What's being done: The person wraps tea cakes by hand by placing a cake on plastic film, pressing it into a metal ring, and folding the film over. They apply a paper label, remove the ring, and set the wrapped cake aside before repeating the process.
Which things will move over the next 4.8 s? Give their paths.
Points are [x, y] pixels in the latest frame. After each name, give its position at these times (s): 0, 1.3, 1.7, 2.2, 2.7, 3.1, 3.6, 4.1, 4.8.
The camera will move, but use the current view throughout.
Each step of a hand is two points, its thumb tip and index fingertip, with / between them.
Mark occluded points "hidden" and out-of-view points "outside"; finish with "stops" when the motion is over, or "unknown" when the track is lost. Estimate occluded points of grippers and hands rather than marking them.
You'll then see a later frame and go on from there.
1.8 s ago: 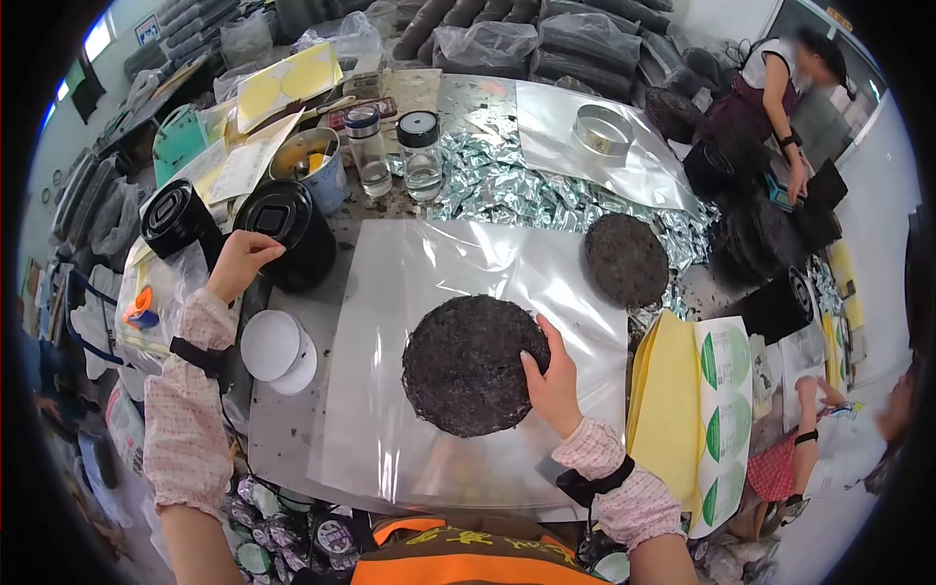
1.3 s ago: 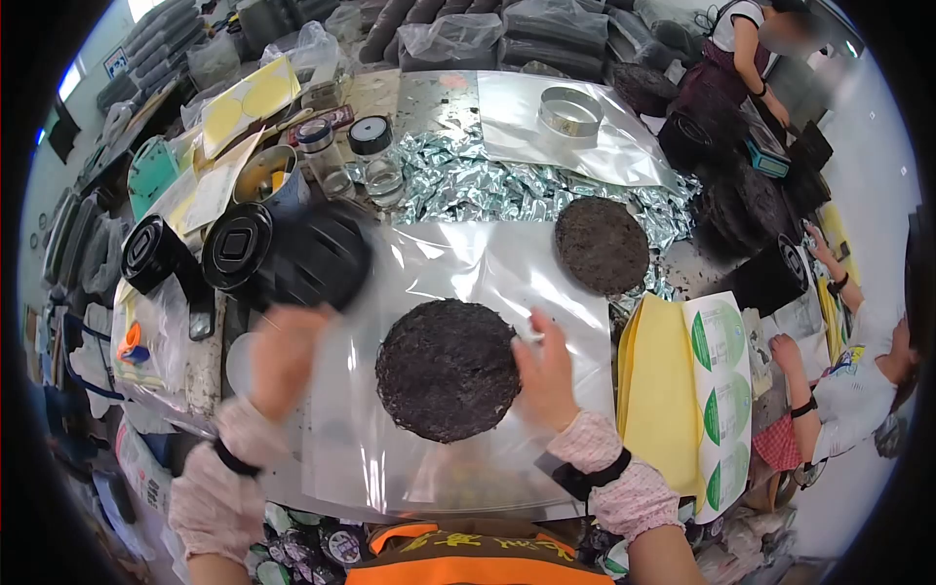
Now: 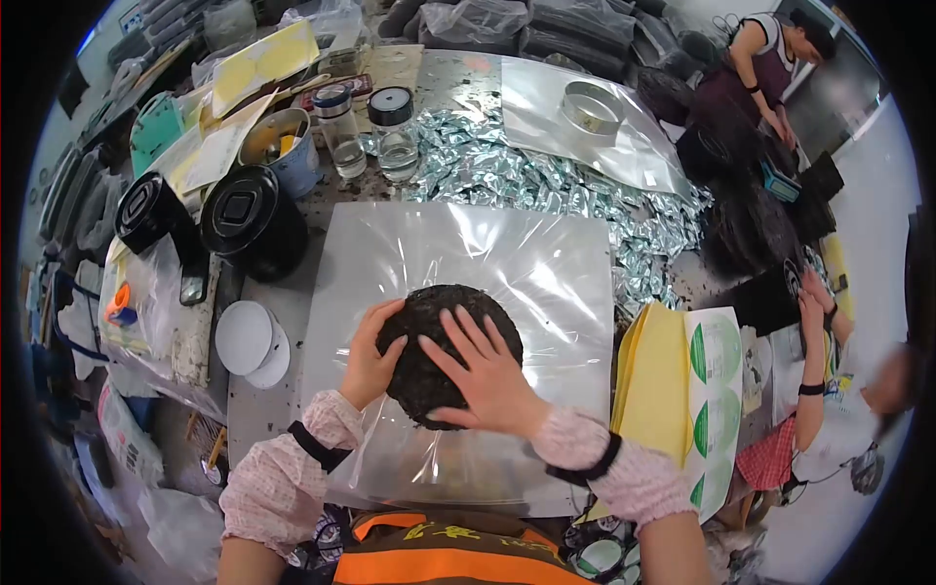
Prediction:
clear plastic film sheet: [450, 358] [454, 377] [468, 341] [458, 345] [445, 349] [445, 350] [449, 349] [449, 353] [442, 354]
small foil packet: hidden hidden hidden hidden hidden hidden hidden [672, 272] [476, 352]
left hand: [403, 343]/[402, 304] [431, 406]/[423, 355] [432, 381]/[435, 358] [459, 375]/[447, 337] [444, 355]/[444, 331] [467, 385]/[460, 329] [473, 381]/[458, 324] [460, 373]/[464, 328] [457, 369]/[459, 323]
right hand: [433, 409]/[429, 340] [386, 529]/[357, 521] [465, 378]/[535, 320] [495, 368]/[491, 347] [449, 351]/[453, 345] [464, 368]/[466, 359] [648, 251]/[655, 230] [670, 272]/[666, 264] [472, 356]/[476, 342]

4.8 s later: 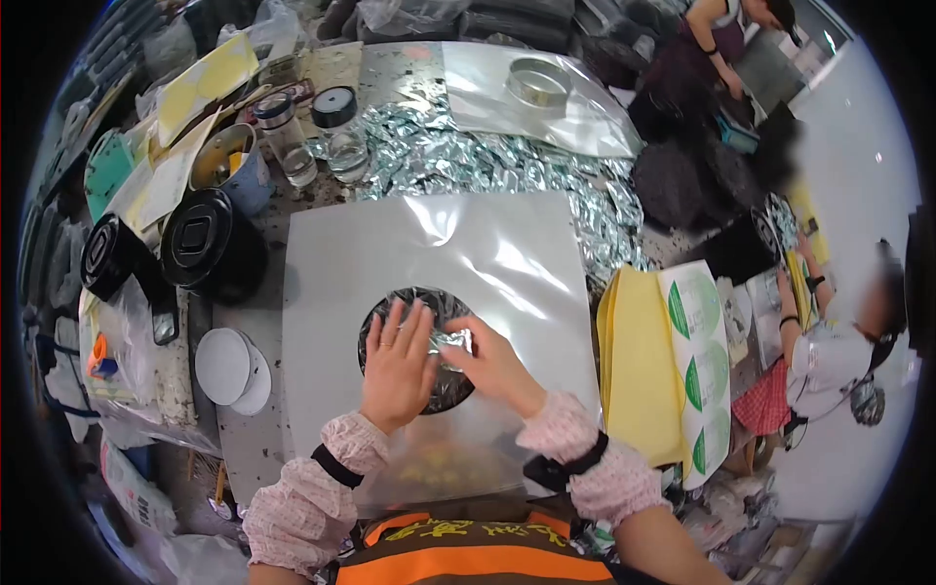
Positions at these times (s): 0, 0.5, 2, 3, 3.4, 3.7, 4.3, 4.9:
dark round tea cake: [420, 350] [431, 349] [436, 350] [400, 339] [400, 341] [411, 343] [415, 363] [281, 512]
clear plastic film sheet: [420, 350] [431, 349] [436, 350] [400, 339] [400, 341] [411, 343] [415, 363] [281, 512]
metal ring: hidden [422, 349] [422, 349] [422, 349] [422, 349] [422, 349] [443, 387] [486, 414]
round green paper label: [709, 442] [709, 442] [736, 468] [420, 341] [404, 340] [413, 343] [421, 366] [281, 513]
left hand: [437, 362]/[432, 316] [440, 363]/[445, 319] [441, 369]/[432, 310] [452, 373]/[445, 331] [416, 368]/[397, 319] [392, 325]/[393, 298] [429, 422]/[433, 396] [251, 483]/[252, 465]
right hand: [450, 347]/[451, 332] [553, 351]/[557, 336] [726, 487]/[730, 485] [469, 323]/[448, 278] [392, 367]/[384, 313] [386, 364]/[381, 315] [502, 346]/[491, 324] [534, 386]/[528, 370]

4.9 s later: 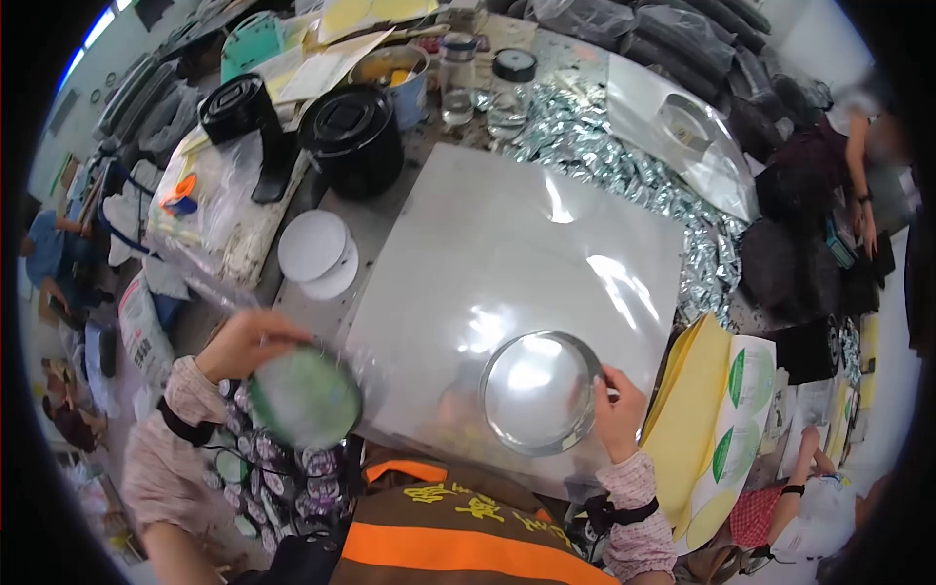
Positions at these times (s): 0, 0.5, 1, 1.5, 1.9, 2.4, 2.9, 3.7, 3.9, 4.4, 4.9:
metal ring: [543, 392] [533, 399] [386, 430] [520, 303] [520, 303] [520, 303] [520, 303] hidden hidden hidden hidden
white paper disc: [312, 246] [312, 246] [312, 246] [312, 246] [312, 240] [314, 237] [535, 296] hidden hidden hidden hidden
dark round tea cake: hidden hidden hidden hidden [772, 261] [760, 267] [691, 257] [521, 302] stops
dark round tea cake: hidden hidden hidden hidden hidden hidden hidden [692, 256] [691, 263] [702, 261] [703, 292]
left hand: [290, 354]/[302, 339] [357, 398]/[352, 386] [384, 354]/[382, 351] [343, 283]/[345, 268] [325, 262]/[322, 258] [324, 258]/[323, 254] [524, 342]/[531, 329] [354, 149]/[349, 148] [348, 147]/[344, 146] [349, 148]/[342, 149] [340, 143]/[341, 144]
right hand: [600, 381]/[601, 365] [541, 465]/[559, 442] [452, 474]/[452, 454] [533, 492]/[521, 476] [767, 325]/[770, 323] [761, 287]/[755, 281] [723, 279]/[738, 268] [713, 287]/[726, 284] [719, 290]/[722, 294] [728, 295]/[729, 290] [729, 334]/[728, 324]

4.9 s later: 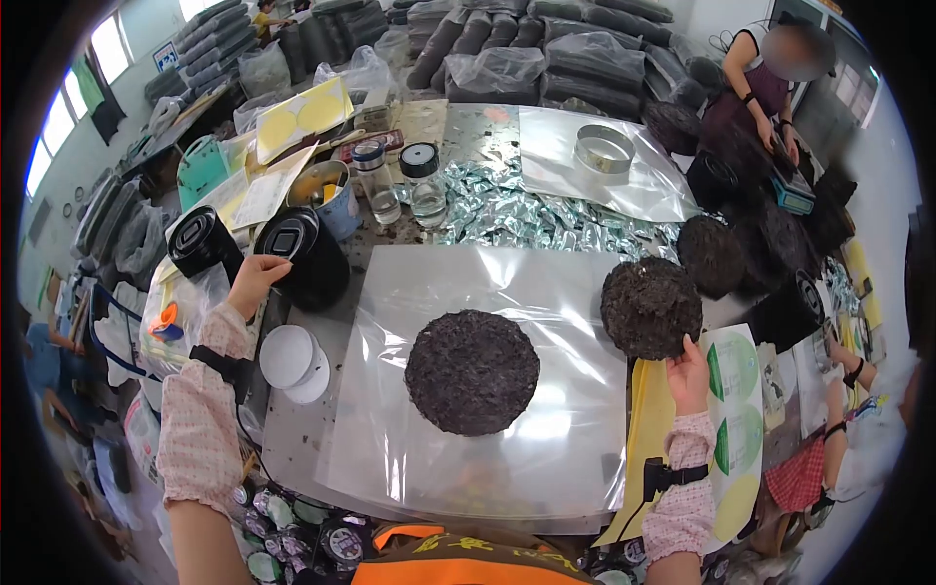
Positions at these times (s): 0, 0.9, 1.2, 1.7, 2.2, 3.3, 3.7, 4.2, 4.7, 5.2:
dark round tea cake: [651, 309] [598, 303] [595, 293] [475, 365] stops
black round plastic tray: [287, 240] [472, 368] [472, 372] hidden hidden hidden hidden hidden hidden hidden
left hand: [289, 268]/[290, 268] [497, 408]/[514, 363] [498, 395]/[508, 363] [432, 361]/[439, 332] [461, 402]/[493, 345] [469, 425]/[458, 390] [455, 392]/[418, 345] [455, 365]/[452, 345] [494, 397]/[485, 347] [494, 395]/[485, 346]
right hand: [688, 338]/[686, 328] [641, 336]/[643, 319] [637, 335]/[638, 315] [454, 399]/[456, 340] [446, 412]/[450, 364] [470, 488]/[475, 454] [481, 381]/[473, 348] [483, 343]/[468, 340] [492, 379]/[493, 368] [633, 323]/[642, 302]

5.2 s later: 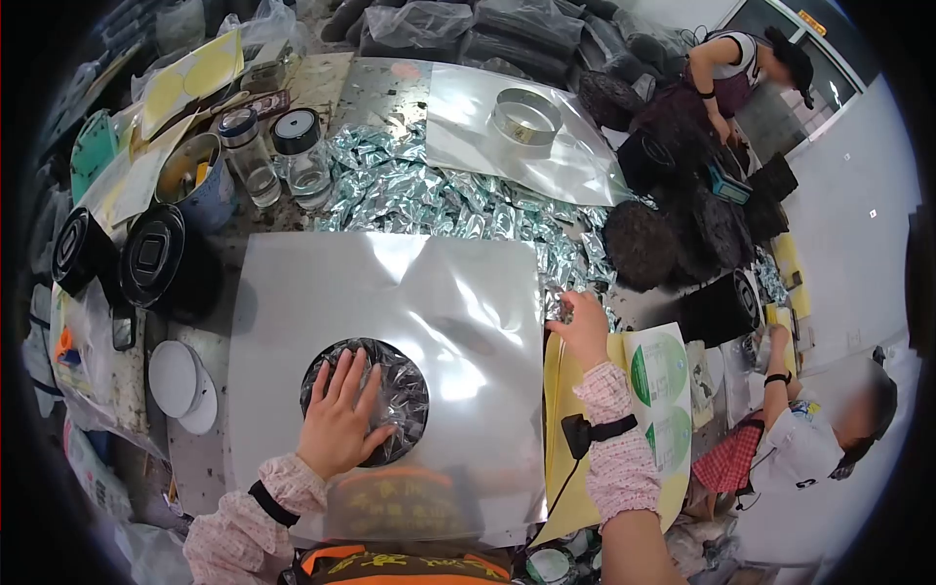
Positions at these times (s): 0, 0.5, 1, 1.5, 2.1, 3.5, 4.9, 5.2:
metal ring: hidden hidden [367, 401] [367, 401] hidden [409, 479] [302, 548] [369, 396]
clear plastic film sheet: [366, 402] [360, 411] [372, 406] [378, 408] [363, 407] [328, 430] hidden hidden
dark round tea cake: [366, 402] [361, 410] [370, 404] [374, 406] [362, 405] [328, 430] hidden hidden
small foil packet: [560, 309] [377, 395] [389, 405] [391, 408] hidden hidden hidden hidden
round green paper label: [670, 442] [670, 442] [670, 442] [666, 441] [438, 414] [323, 435] hidden hidden
clear plastic film sheet: hidden hidden hidden hidden hidden [310, 420] [375, 389] [379, 387]
left hand: [391, 427]/[375, 370] [382, 445]/[362, 376] [391, 430]/[380, 371] [387, 428]/[381, 370] [394, 432]/[384, 375] [378, 517]/[364, 476] [250, 482]/[250, 480] [275, 518]/[271, 513]
right hand: [550, 325]/[562, 301] [361, 407]/[378, 387] [507, 416]/[511, 410] [648, 458]/[653, 452] [442, 453]/[457, 408] [342, 427]/[351, 377] [369, 572]/[352, 554] [381, 493]/[391, 449]

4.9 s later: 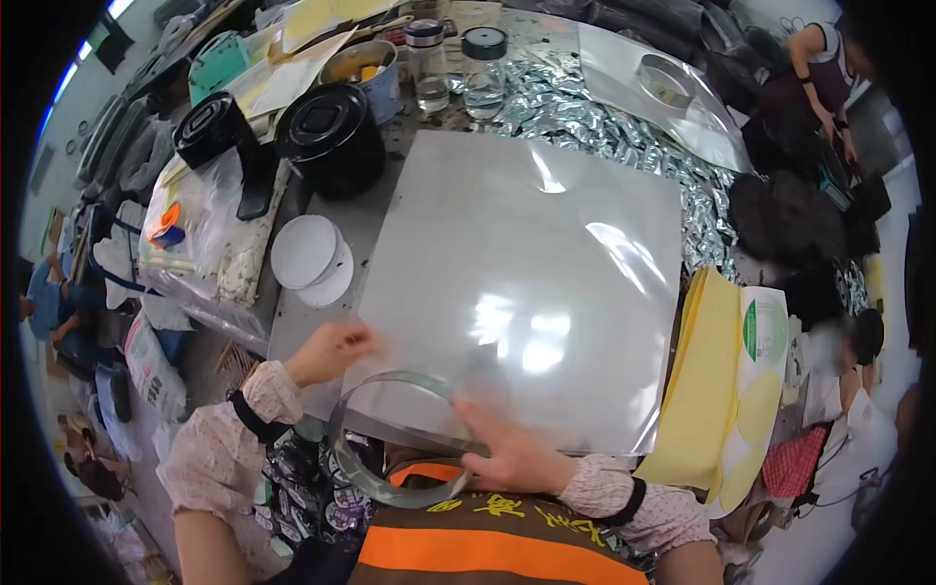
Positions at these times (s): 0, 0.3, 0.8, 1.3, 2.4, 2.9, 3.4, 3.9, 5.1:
metal ring: [404, 439] [524, 285] [513, 286] [513, 286] [513, 286] hidden hidden hidden hidden
dark round tea cake: hidden hidden hidden [790, 215] [559, 243] [523, 266] [522, 279] hidden hidden
black round plastic tray: [322, 121] [322, 121] [322, 121] [322, 121] [320, 119] [531, 262] [526, 274] hidden hidden
dark round tea cake: hidden hidden hidden hidden [700, 198] [700, 198] [692, 199] [536, 269] [523, 275]
left hand: [373, 355]/[372, 353] [386, 400]/[383, 394] [317, 267]/[314, 262] [314, 265]/[314, 262] [319, 153]/[320, 152] [504, 329]/[508, 312] [542, 320]/[563, 275] [479, 223]/[490, 207] [432, 366]/[429, 351]
right hand: [475, 472]/[467, 447] [521, 379]/[544, 332] [761, 287]/[767, 278] [799, 241]/[805, 248] [627, 264]/[627, 250] [584, 283]/[598, 261] [699, 247]/[705, 208] [550, 351]/[543, 309] [483, 306]/[496, 244]

